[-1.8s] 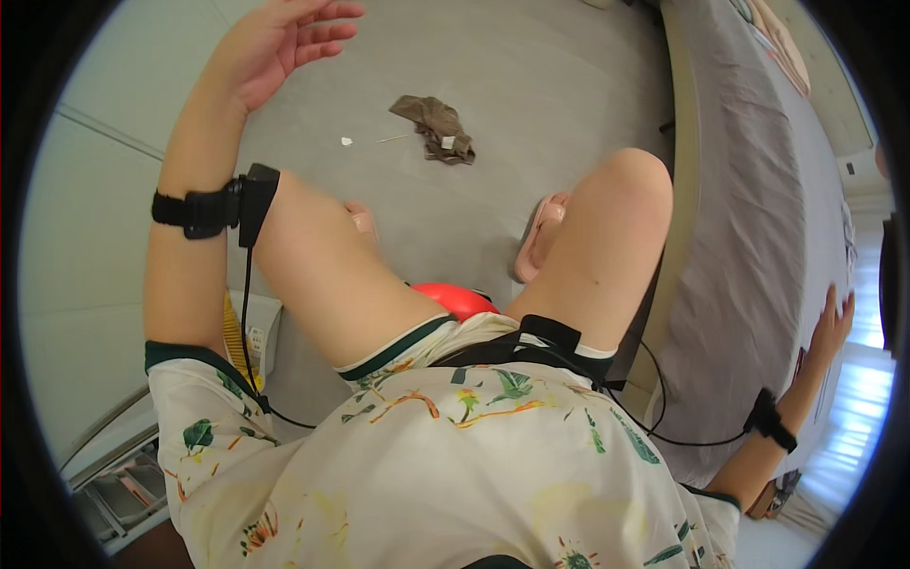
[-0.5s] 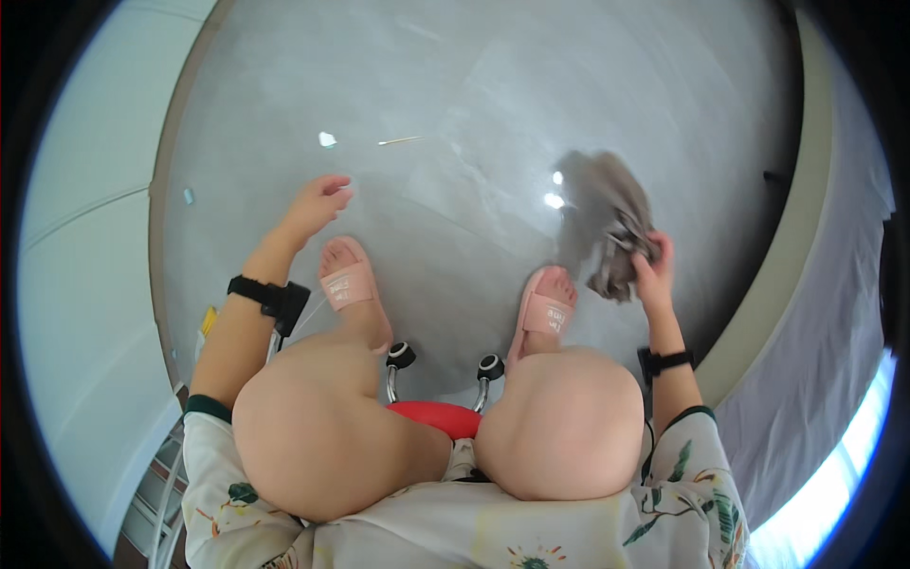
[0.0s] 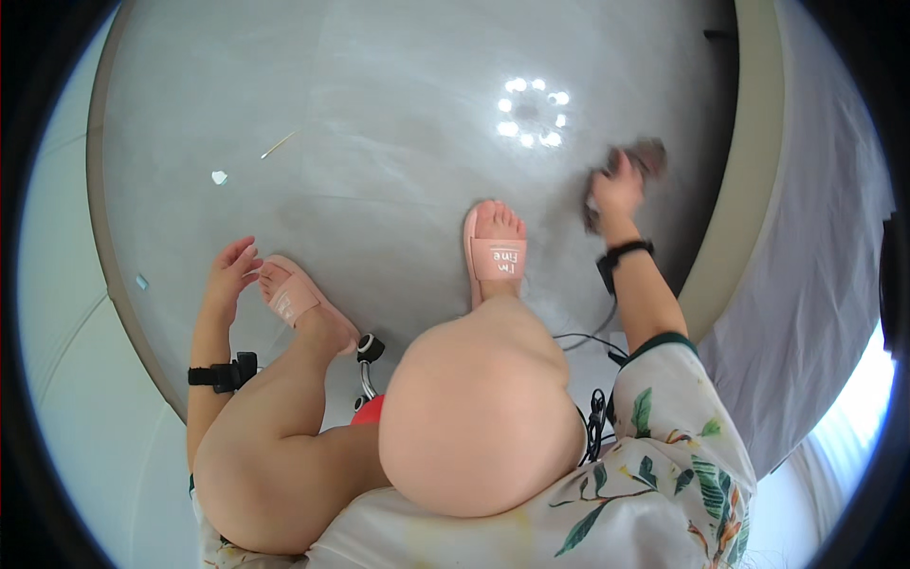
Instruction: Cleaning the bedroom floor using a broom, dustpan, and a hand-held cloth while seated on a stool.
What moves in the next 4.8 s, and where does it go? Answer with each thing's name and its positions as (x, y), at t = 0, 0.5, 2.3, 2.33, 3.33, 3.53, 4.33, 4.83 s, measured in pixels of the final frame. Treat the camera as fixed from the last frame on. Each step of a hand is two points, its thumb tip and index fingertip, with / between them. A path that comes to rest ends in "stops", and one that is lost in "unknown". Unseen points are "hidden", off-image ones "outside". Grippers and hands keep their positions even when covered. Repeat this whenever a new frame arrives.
brown cloth: (630, 171) (435, 147) hidden hidden hidden (603, 396) (459, 357) (459, 357)
long-handled gray and yellow dustpan: (241, 375) (241, 375) (241, 375) (241, 375) (241, 375) (241, 375) (241, 375) (275, 478)
left hand: (252, 248)/(253, 239) (239, 236)/(241, 225) (301, 302)/(307, 287) (304, 291)/(309, 276) (265, 344)/(252, 322) (239, 395)/(221, 372) (293, 476)/(294, 473) outside
right hand: (602, 174)/(620, 151) (471, 173)/(468, 122) (522, 199)/(531, 182) (500, 222)/(512, 203) (568, 384)/(578, 373) (609, 402)/(632, 384) (434, 377)/(430, 351) outside

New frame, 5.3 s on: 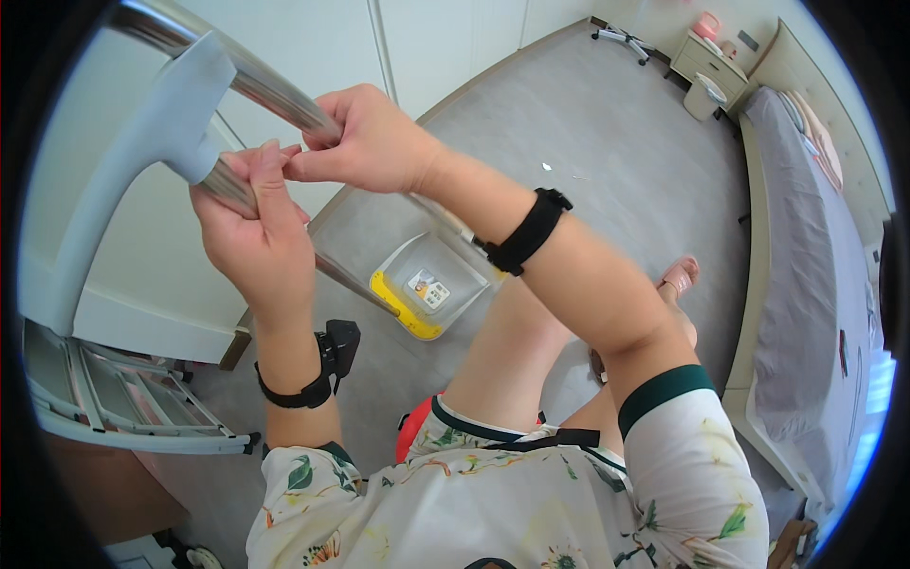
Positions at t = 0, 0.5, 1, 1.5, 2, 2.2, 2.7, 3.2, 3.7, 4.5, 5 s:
yellow-bristled broom: (427, 203) (614, 127) (694, 174) (639, 165) (636, 220) (624, 166) (573, 148) (643, 216) (672, 216) (629, 227) (638, 277)
long-handled gray and yellow dustpan: (428, 287) (425, 286) (442, 251) (476, 232) (473, 237) (451, 249) (453, 245) (453, 253) (453, 256) stops
left hand: (274, 140)/(257, 152) (262, 165)/(262, 173) (303, 149)/(315, 182) (416, 68)/(414, 98) (405, 72)/(401, 106) (371, 83)/(367, 119) (359, 93)/(361, 122) (372, 92)/(369, 127) (376, 94)/(372, 132) (373, 98)/(366, 134) (389, 96)/(382, 126)
right hand: (291, 161)/(325, 151) (623, 65)/(620, 64) (711, 153)/(706, 150) (652, 148)/(649, 158) (698, 186)/(692, 200) (665, 140)/(661, 150) (586, 137)/(583, 146) (711, 194)/(697, 196) (686, 209)/(684, 214) (732, 246)/(715, 237) (711, 290)/(698, 288)

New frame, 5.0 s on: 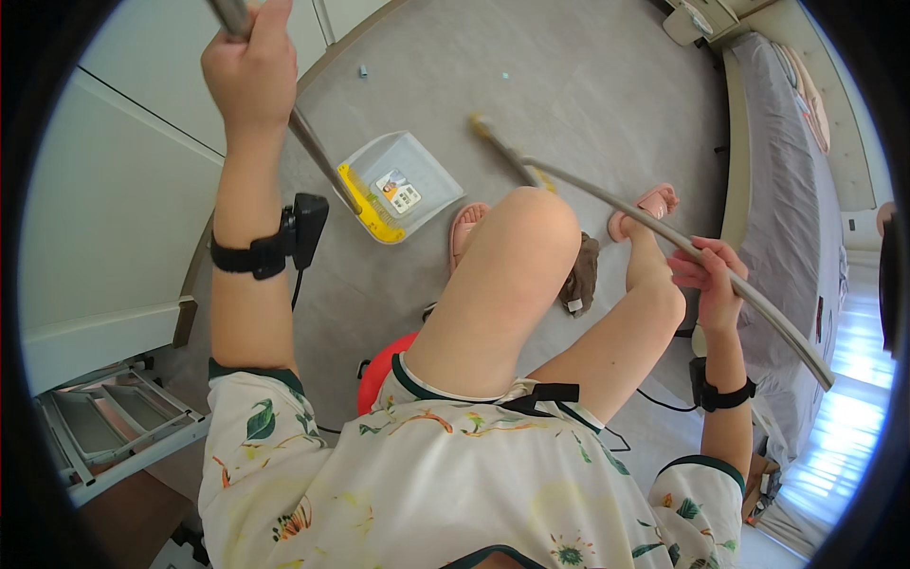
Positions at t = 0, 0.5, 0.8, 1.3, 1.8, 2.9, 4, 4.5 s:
yellow-bristled broom: (611, 201) (609, 184) (569, 193) (597, 140) (426, 216) (336, 244) (332, 314) (593, 175)
long-handled gray and yellow dustpan: (397, 188) (379, 196) (349, 226) (323, 251) (271, 297) (241, 362) (252, 388) (298, 309)
left hand: outside/(274, 39) (186, 48)/(192, 83) (160, 106)/(170, 136) (87, 231)/(106, 261) (97, 259)/(111, 283) (85, 352)/(104, 370) (100, 441)/(120, 458) (108, 245)/(122, 268)
right hand: (711, 248)/(694, 239) (757, 252)/(737, 241) (716, 227)/(695, 223) (753, 181)/(729, 171) (583, 145)/(554, 162) (489, 146)/(458, 160) (506, 246)/(468, 254) (715, 195)/(696, 191)

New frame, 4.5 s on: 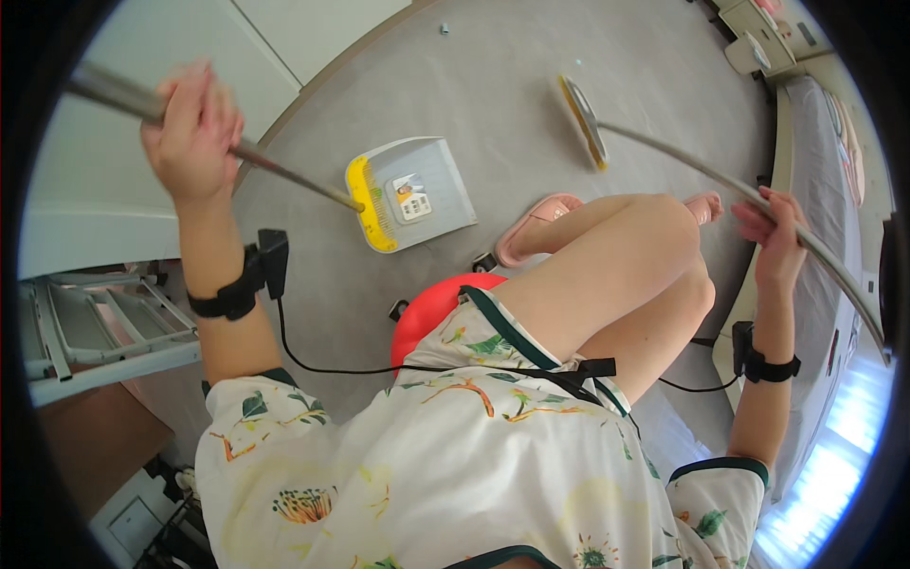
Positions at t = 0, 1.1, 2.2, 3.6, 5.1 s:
yellow-bristled broom: (682, 158) (636, 204) (656, 166) (484, 52) outside
long-handled gray and yellow dustpan: (408, 196) (534, 166) (514, 154) (505, 194) (488, 213)
left hand: (194, 69)/(202, 98) outside outside (571, 45)/outside (559, 41)/outside
right hand: (778, 199)/(762, 193) (754, 264)/(737, 259) (700, 188)/(689, 190) (578, 42)/(519, 32) (409, 36)/outside

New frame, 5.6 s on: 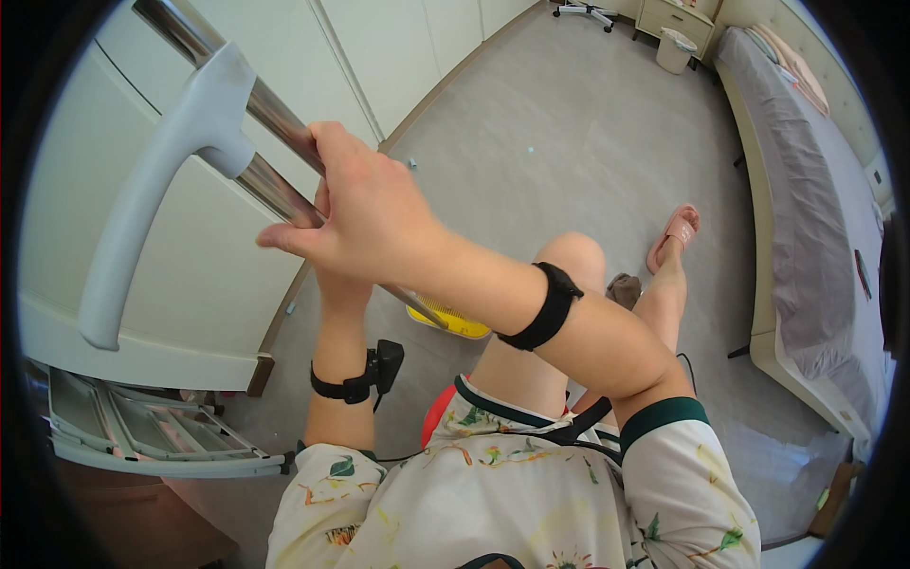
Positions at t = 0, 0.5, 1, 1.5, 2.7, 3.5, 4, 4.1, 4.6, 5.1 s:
brown cloth: (623, 293) (623, 293) (623, 293) (627, 307) (588, 257) (578, 260) (568, 258) (569, 257) (562, 257) (555, 259)
yellow-bristled broom: (296, 137) (232, 266) (207, 379) (297, 348) stops
long-handled gray and yellow dustpan: (449, 319) (386, 311) (341, 375) (336, 363) stops
small light-blue cylinder: (412, 164) (412, 164) (412, 164) (412, 164) (412, 164) (412, 164) (412, 164) (412, 164) (443, 156) (438, 212)
small light-blue tube: (290, 307) (290, 307) (290, 307) (290, 307) (290, 307) hidden hidden hidden hidden (421, 246)
left hand: (360, 204)/(325, 162) (175, 293)/(153, 250) (160, 402)/(139, 376) (352, 413)/(353, 420) (333, 303)/(321, 305) (304, 317)/(299, 317) (406, 171)/(407, 172) (419, 167)/(418, 167) (435, 194)/(431, 192) (425, 234)/(427, 236)
right hand: (284, 230)/(313, 146) (594, 203)/(601, 177) (619, 233)/(626, 231) (621, 295)/(645, 280) (594, 255)/(608, 250) (586, 261)/(604, 252) (574, 261)/(597, 249) (575, 262)/(597, 248) (570, 263)/(594, 247) (565, 276)/(575, 252)

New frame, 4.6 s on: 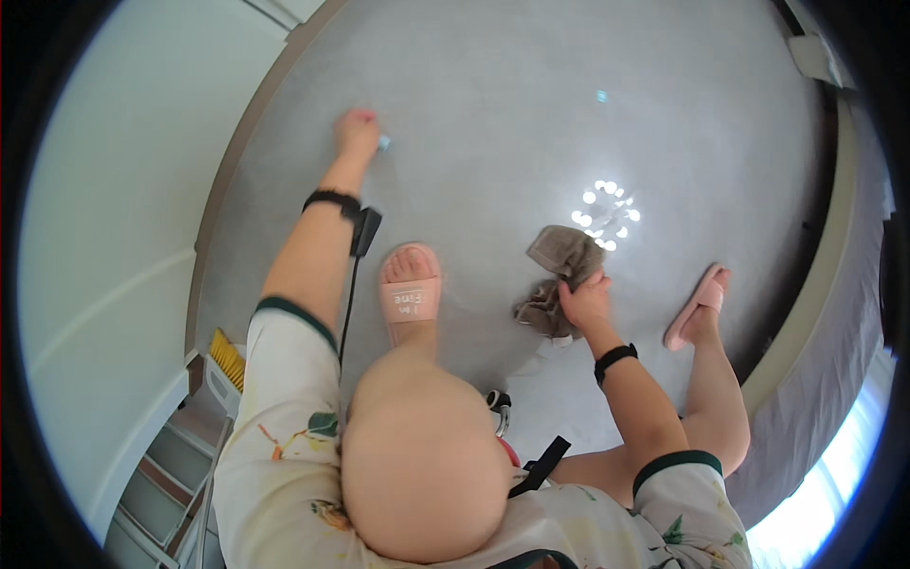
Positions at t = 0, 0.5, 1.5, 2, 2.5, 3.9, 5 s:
brown cloth: (559, 277) (547, 285) (541, 367) (541, 367) (541, 367) (519, 339) (694, 187)
small light-blue cylinder: (382, 142) (359, 275) outside (711, 550) (766, 512) hidden hidden
small light-blue tube: hidden (351, 282) outside hidden hidden hidden hidden
left hand: (382, 121)/(376, 113) (354, 249)/(359, 244) outside (606, 566)/(630, 568) (534, 553)/(537, 552) unknown
right hand: (566, 287)/(605, 270) (553, 306)/(577, 274) outside (634, 558)/(631, 547) (776, 519)/(775, 505) (529, 378)/(529, 342) (691, 195)/(709, 171)

